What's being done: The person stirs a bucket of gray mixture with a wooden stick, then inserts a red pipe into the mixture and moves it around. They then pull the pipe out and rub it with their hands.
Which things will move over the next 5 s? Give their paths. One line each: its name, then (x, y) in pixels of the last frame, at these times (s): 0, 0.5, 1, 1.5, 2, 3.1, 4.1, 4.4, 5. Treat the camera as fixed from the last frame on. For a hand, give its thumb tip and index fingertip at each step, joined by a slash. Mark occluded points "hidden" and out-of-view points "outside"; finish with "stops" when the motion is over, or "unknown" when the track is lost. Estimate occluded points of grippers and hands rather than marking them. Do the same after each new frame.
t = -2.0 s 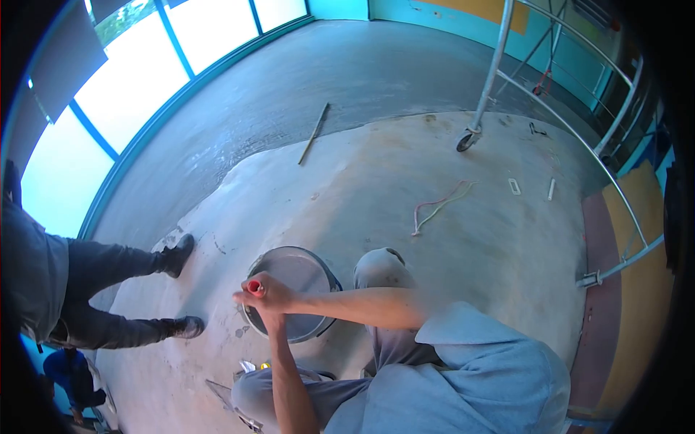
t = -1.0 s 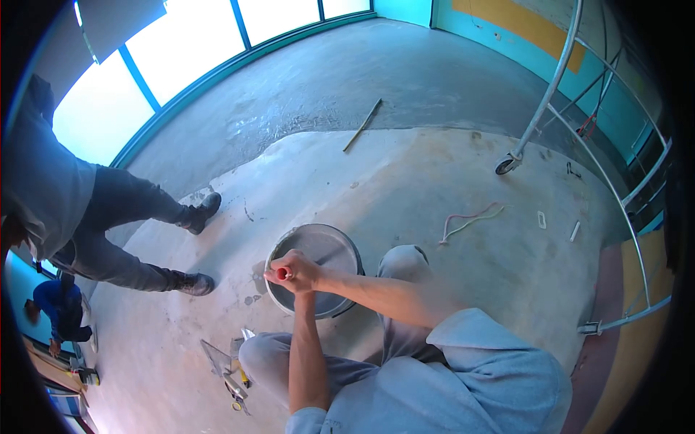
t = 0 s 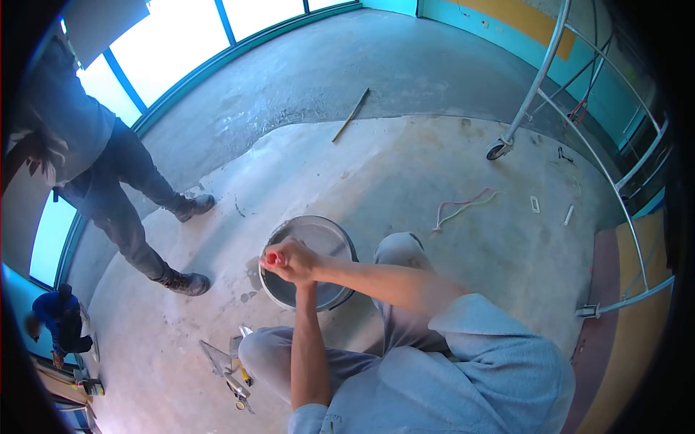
red plastic pipe: (278, 259) (287, 243) (295, 240) (284, 274) (301, 237) (292, 255) (309, 262) (305, 262) (297, 263)
left hand: (307, 247)/(297, 236) (312, 242)/(302, 236) (316, 245)/(309, 239) (292, 254)/(296, 248) (313, 260)/(307, 246) (286, 253)/(286, 261) (273, 190)/(287, 210) (271, 240)/(290, 256) (270, 246)/(288, 262)
right hand: (265, 260)/(280, 263) (273, 248)/(290, 255) (272, 242)/(290, 250) (270, 277)/(287, 276) (278, 237)/(292, 249) (277, 264)/(284, 267) (287, 253)/(291, 252) (282, 258)/(283, 256) (288, 264)/(288, 263)

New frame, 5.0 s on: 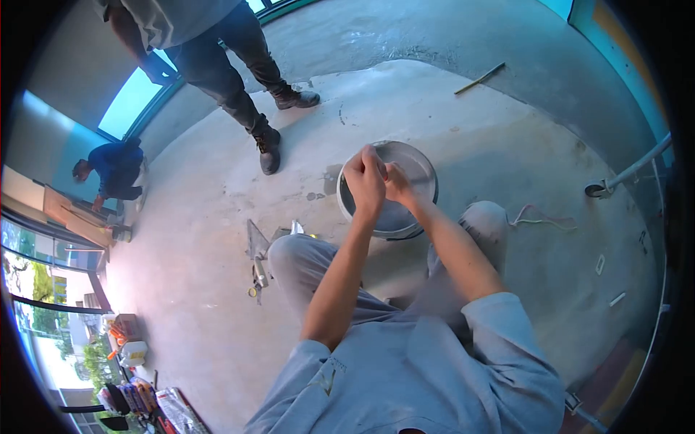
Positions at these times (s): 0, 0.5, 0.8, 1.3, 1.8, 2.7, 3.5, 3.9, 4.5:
red plastic pipe: (384, 177) (385, 178) (386, 179) (390, 181) (389, 161) hidden (388, 179) hidden hidden
left hand: (369, 145)/(379, 168) (386, 118)/(393, 141) (388, 109)/(392, 130) (387, 107)/(391, 130) (379, 106)/(387, 129) (395, 121)/(394, 141) (392, 108)/(396, 131) (404, 125)/(399, 149) (410, 127)/(403, 149)
right hand: (373, 177)/(373, 175) (376, 163)/(375, 161) (370, 169)/(372, 174) (375, 168)/(372, 167) (378, 163)/(379, 167) (366, 154)/(366, 156) (370, 170)/(369, 173) (365, 167)/(364, 167) (368, 173)/(366, 174)

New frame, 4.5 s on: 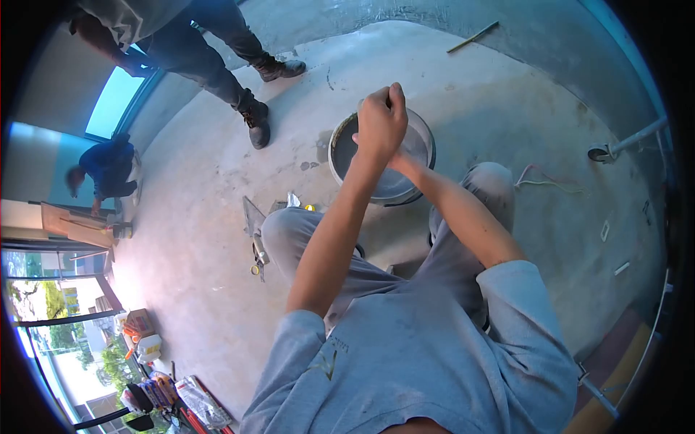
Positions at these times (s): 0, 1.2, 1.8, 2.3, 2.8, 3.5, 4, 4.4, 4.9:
red plastic pipe: hidden (363, 132) (344, 120) (354, 112) (413, 97) (417, 104) (415, 100) (424, 96) (418, 112)
left hand: (399, 85)/(393, 109) (319, 97)/(301, 82) (286, 92)/(279, 88) (279, 97)/(274, 92) (340, 167)/(357, 154) (234, 310)/(272, 309) outside (335, 413)/(357, 401) (391, 136)/(385, 122)
right hand: (359, 137)/(357, 138) (343, 130)/(356, 142) (326, 106)/(339, 121) (338, 108)/(352, 116) (396, 100)/(408, 104) (399, 94)/(406, 110) (397, 92)/(404, 107) (407, 82)/(410, 93) (409, 71)/(418, 82)

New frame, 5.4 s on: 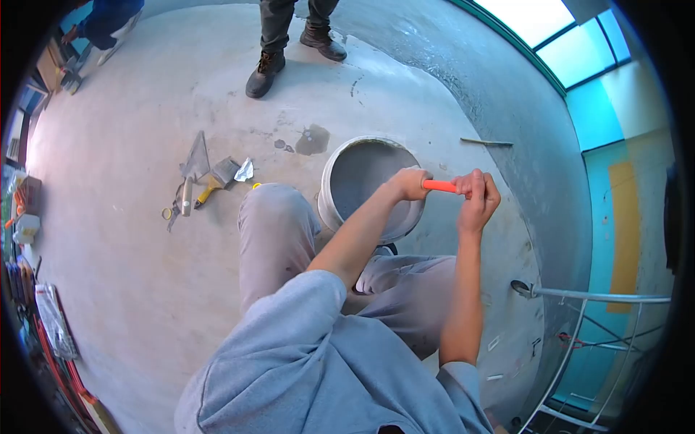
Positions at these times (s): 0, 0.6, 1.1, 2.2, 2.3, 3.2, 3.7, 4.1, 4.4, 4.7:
red plastic pipe: (432, 186) (412, 184) (408, 181) (418, 183) (417, 185) (436, 155) (426, 194) (416, 192) (433, 173) (444, 170)
left hand: (429, 186)/(426, 186) (415, 183)/(412, 187) (417, 178)/(415, 180) (403, 188)/(399, 187) (404, 191)/(400, 192) (440, 179)/(443, 156) (444, 176)/(441, 167) (440, 179)/(437, 166) stops
right hand: (480, 170)/(472, 192) (437, 159)/(436, 187) (431, 151)/(432, 179) (467, 155)/(466, 165) (453, 151)/(455, 144) (455, 138)/(449, 148) (449, 138)/(449, 160) (448, 145)/(446, 166) (437, 159)/(439, 178) (449, 150)/(445, 168)

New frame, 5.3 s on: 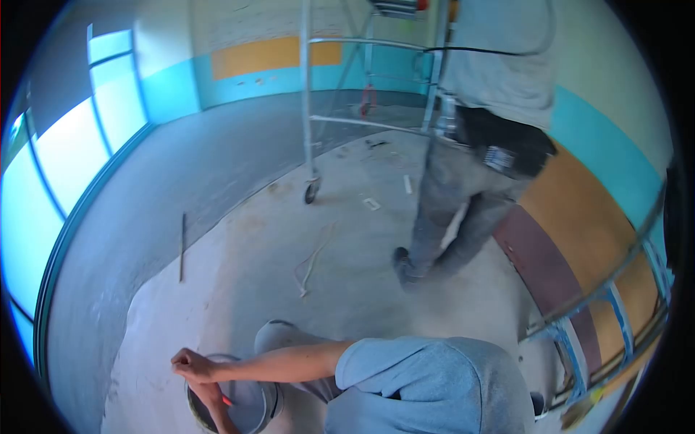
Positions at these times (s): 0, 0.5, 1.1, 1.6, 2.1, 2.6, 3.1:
red plastic pipe: (216, 391) hidden hidden (228, 398) (222, 386) (199, 380) (176, 372)

